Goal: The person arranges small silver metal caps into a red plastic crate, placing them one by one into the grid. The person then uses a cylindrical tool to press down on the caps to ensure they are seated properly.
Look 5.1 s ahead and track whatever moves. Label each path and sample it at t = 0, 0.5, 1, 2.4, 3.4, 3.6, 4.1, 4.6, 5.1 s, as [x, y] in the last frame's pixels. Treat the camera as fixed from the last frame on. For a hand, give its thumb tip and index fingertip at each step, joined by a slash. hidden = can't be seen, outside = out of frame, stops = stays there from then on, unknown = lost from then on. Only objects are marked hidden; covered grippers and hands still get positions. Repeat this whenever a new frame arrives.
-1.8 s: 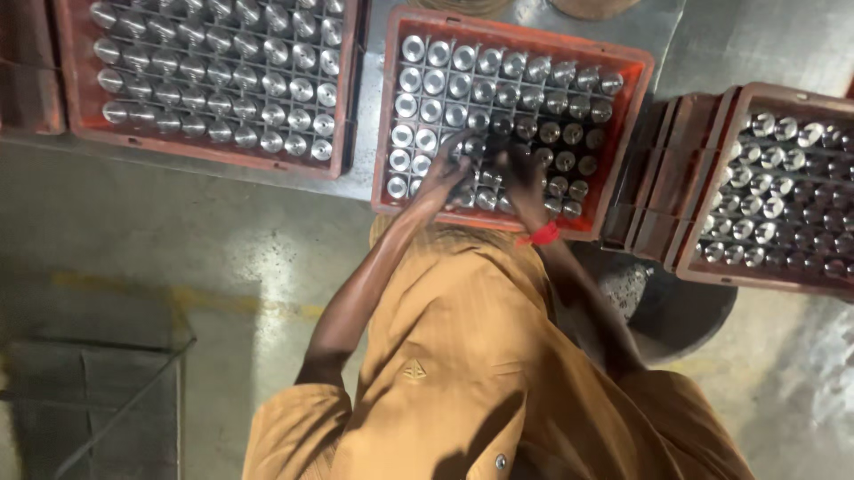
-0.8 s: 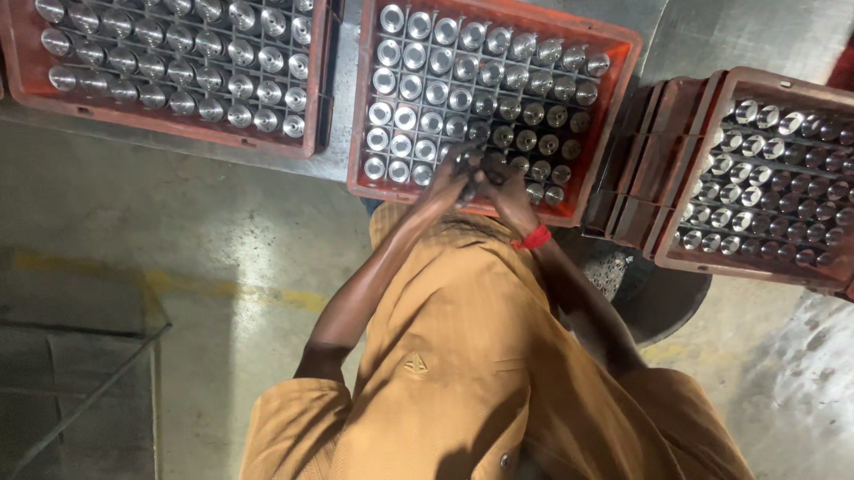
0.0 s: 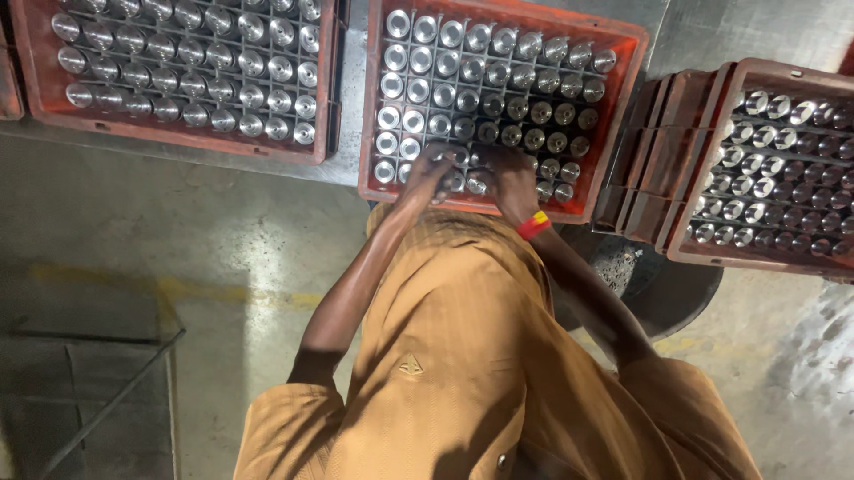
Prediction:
handful of small dark caps: [446, 171] [446, 177] [474, 178] [469, 178] [460, 165] [460, 163] [461, 154] hidden hidden
left hand: [451, 157]/[455, 153] [446, 160]/[460, 157] [481, 166]/[487, 165] [470, 153]/[480, 157] [460, 141]/[464, 150] [464, 135]/[472, 145] [468, 137]/[473, 136] outside outside
right hand: [482, 174]/[479, 159] [489, 191]/[485, 185] [487, 191]/[491, 168] [508, 194]/[509, 189] [513, 139]/[516, 128] [511, 138]/[518, 124] [528, 114]/[532, 103] [583, 89]/[592, 62] [598, 103]/[612, 80]

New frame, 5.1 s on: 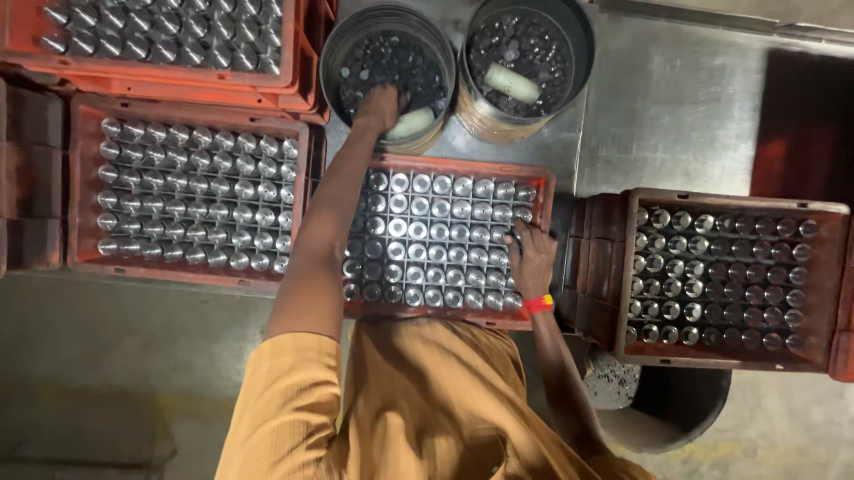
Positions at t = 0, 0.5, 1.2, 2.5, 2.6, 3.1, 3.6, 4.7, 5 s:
handful of small dark caps: [395, 100] [438, 268] [401, 283] [394, 280] [397, 279] [454, 309] [447, 324] [472, 323] [482, 323]
left hand: [417, 87]/[407, 87] [453, 246]/[452, 266] [395, 262]/[408, 269] [383, 256]/[396, 267] [384, 256]/[401, 267] [454, 293]/[463, 289] [443, 304]/[459, 299] [477, 308]/[483, 297] [496, 300]/[501, 295]
right hand: [509, 238]/[516, 220] [473, 268]/[470, 250] [463, 231]/[455, 214] [450, 190]/[460, 187] [449, 199]/[458, 185] [477, 309]/[477, 301] [478, 327]/[480, 325] [499, 328]/[504, 315] [511, 317]/[512, 308]

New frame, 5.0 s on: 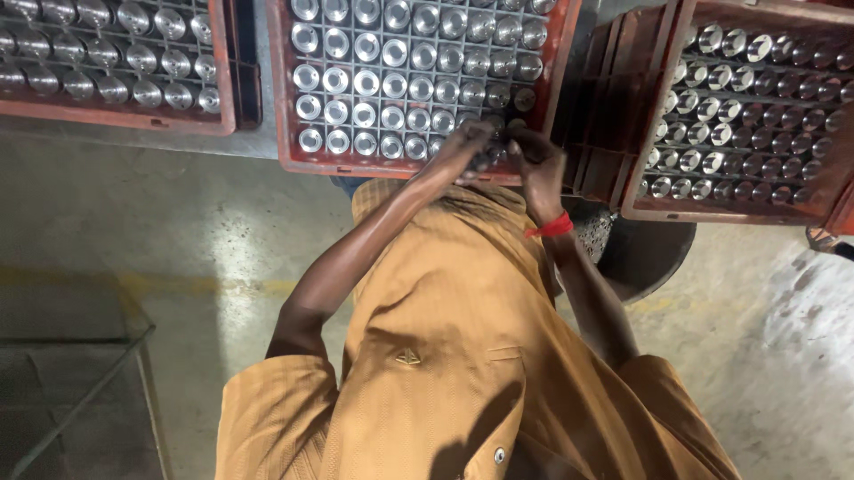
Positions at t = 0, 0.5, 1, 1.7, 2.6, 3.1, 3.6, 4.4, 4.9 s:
handful of small dark caps: [474, 153] [445, 150] [435, 138] [423, 131] [402, 116] [374, 114] [410, 134] [411, 125] [430, 116]
left hand: [493, 121]/[498, 120] [457, 129]/[471, 127] [427, 111]/[443, 115] [406, 106]/[416, 119] [399, 82]/[415, 91] [370, 76]/[383, 89] [427, 128]/[431, 93] [418, 96]/[431, 98] [422, 90]/[442, 88]
right hand: [509, 144]/[511, 133] [507, 159]/[514, 155] [461, 159]/[469, 115] [484, 118]/[498, 87] [484, 127]/[483, 107] [477, 121]/[477, 112] [430, 134]/[419, 126] [508, 129]/[509, 122] [485, 92]/[494, 74]

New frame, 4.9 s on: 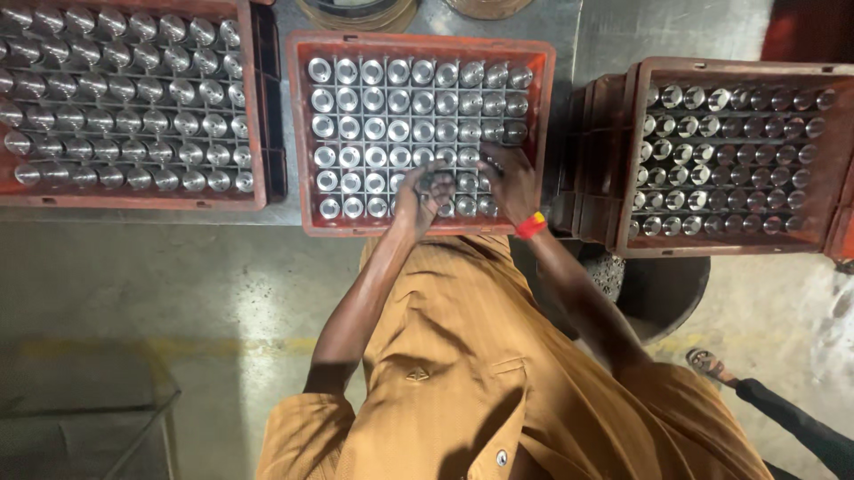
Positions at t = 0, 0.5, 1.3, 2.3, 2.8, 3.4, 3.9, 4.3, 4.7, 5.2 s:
handful of small dark caps: [434, 187] [441, 188] [441, 191] [457, 191] [422, 163] hidden hidden hidden hidden hidden
handful of small dark caps: hidden hidden hidden hidden hidden hidden hidden outside outside [438, 166]
left hand: [425, 166]/[442, 163] [452, 175]/[447, 167] [454, 178]/[459, 167] [466, 176]/[460, 154] [431, 145]/[437, 140] outside outside outside outside [440, 143]/[445, 143]
right hand: [479, 164]/[485, 149] [461, 187]/[460, 176] [484, 179]/[494, 158] [470, 179]/[466, 169] [474, 138]/[466, 126] [507, 141]/[512, 118] [508, 134]/[514, 116] [509, 139]/[510, 120] [505, 136]/[512, 122] [447, 151]/[446, 141]

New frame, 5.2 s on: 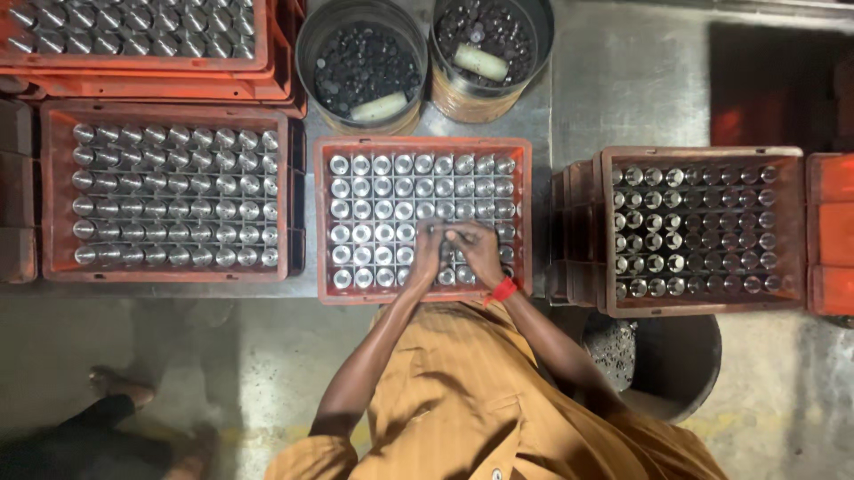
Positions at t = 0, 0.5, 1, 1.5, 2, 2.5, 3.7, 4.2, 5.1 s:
handful of small dark caps: [438, 244] [405, 257] [406, 255] [421, 252] [403, 254] [428, 238] [425, 249] [434, 245] [449, 252]
left hand: [439, 225]/[444, 225] [400, 234]/[408, 238] [395, 237]/[409, 240] [422, 234]/[422, 220] [395, 234]/[409, 237] [433, 223]/[437, 220] [419, 235]/[428, 236] [440, 234]/[447, 229] [453, 241]/[458, 234]
right hand: [446, 230]/[444, 222] [460, 191]/[453, 177] [460, 193]/[452, 184] [428, 241]/[424, 229] [467, 171]/[455, 156] [441, 228]/[438, 210] [487, 192]/[487, 185] [476, 213]/[486, 203] [460, 254]/[456, 232]

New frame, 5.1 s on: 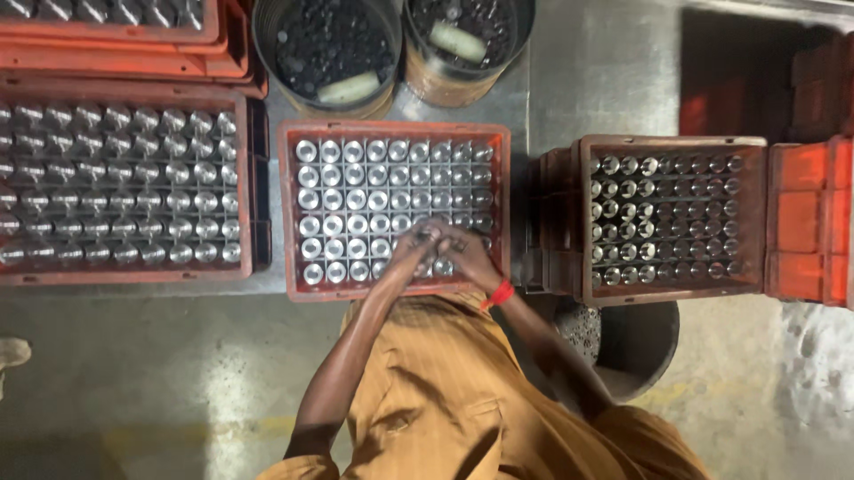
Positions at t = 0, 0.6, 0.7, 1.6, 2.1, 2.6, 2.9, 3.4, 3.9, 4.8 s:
off-white cylindrical pressing tool: [458, 41] [458, 41] [458, 41] [458, 41] [458, 41] [458, 41] [458, 41] [453, 29] [501, 24] [515, 243]
handful of small dark caps: [427, 243] [408, 248] [408, 241] [403, 245] [394, 237] hidden hidden hidden hidden hidden
left hand: [431, 232]/[436, 224] [401, 228]/[409, 230] [409, 224]/[417, 224] [402, 225]/[414, 229] [392, 218]/[398, 215] [303, 200]/[287, 205] [303, 191]/[292, 195] [302, 187]/[286, 189] [305, 184]/[286, 195] [314, 232]/[279, 221]
right hand: [438, 246]/[434, 223] [478, 177]/[477, 171] [481, 184]/[483, 171] [487, 208]/[482, 193] [475, 185]/[475, 188] [483, 156]/[478, 144] [481, 156]/[482, 146] [435, 37]/[450, 9] [520, 39]/[526, 6] [511, 243]/[535, 215]

